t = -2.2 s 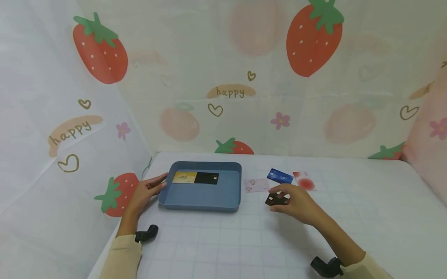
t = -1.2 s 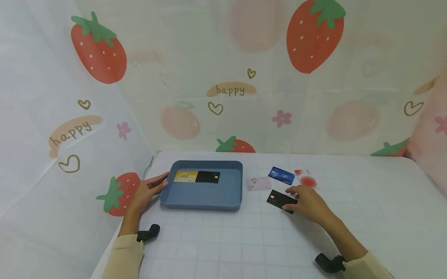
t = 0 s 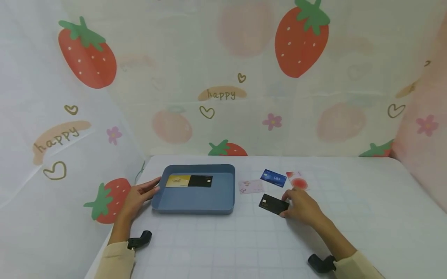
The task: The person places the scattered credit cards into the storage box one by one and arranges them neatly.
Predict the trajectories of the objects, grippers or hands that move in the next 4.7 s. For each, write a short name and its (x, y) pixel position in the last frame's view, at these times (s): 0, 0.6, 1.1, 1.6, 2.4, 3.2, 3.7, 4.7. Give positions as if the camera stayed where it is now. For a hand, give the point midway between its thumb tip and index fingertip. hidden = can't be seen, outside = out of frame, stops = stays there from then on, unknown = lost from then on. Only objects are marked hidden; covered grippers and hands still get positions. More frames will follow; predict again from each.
black credit card: (275, 205) (274, 205) (274, 205) (275, 203) (275, 204) (274, 203) (271, 200) (261, 191)
right hand: (274, 204) (275, 203) (274, 202) (275, 201) (274, 199) (274, 196) (272, 193) (263, 185)

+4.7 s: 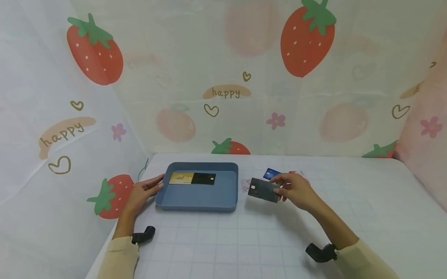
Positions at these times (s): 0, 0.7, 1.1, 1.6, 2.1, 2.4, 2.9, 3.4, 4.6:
black credit card: (265, 190) (253, 181) (246, 179) (237, 178) (228, 175) (226, 174) (221, 174) (220, 174) (217, 177)
right hand: (267, 184) (255, 175) (248, 173) (240, 172) (231, 169) (228, 168) (224, 168) (221, 168) (219, 169)

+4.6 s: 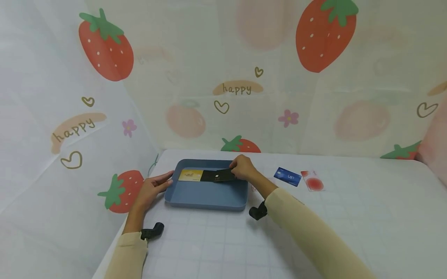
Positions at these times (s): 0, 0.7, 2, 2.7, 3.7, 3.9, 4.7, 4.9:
right hand: (228, 167) (229, 168) (229, 168) (236, 167) (265, 171) (271, 171) (286, 170) (293, 170)

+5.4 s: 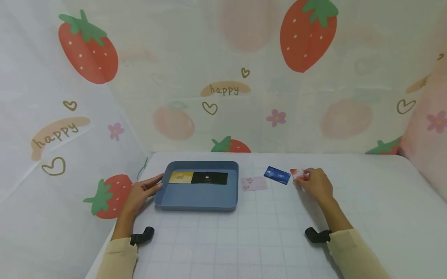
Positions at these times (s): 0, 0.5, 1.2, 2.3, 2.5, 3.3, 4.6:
white credit card with red circles: (300, 175) (301, 177) (303, 176) (304, 175) (303, 174) (293, 169) (262, 179)
right hand: (293, 173) (296, 179) (300, 179) (304, 171) (303, 169) (293, 166) (263, 174)

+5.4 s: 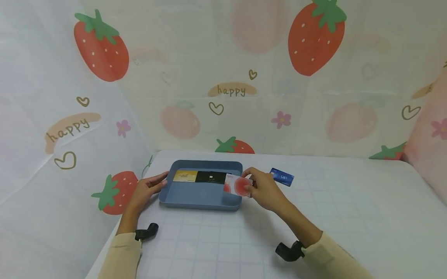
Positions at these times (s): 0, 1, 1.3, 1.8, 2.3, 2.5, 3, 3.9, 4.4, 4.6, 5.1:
white credit card with red circles: (238, 186) (212, 191) (207, 193) (200, 191) (197, 192) (195, 192) (191, 191) (181, 190) stops
right hand: (239, 180) (213, 184) (210, 185) (204, 182) (202, 186) (201, 187) (197, 185) (190, 185) stops

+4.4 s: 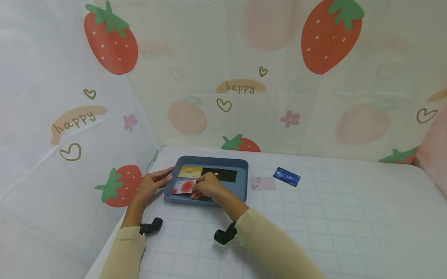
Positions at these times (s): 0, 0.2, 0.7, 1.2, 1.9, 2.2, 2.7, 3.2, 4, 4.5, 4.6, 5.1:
right hand: (193, 181) (192, 182) (194, 183) (194, 182) (199, 182) (205, 185) (218, 190) (233, 187) (256, 172) (269, 169) (271, 168) (278, 169)

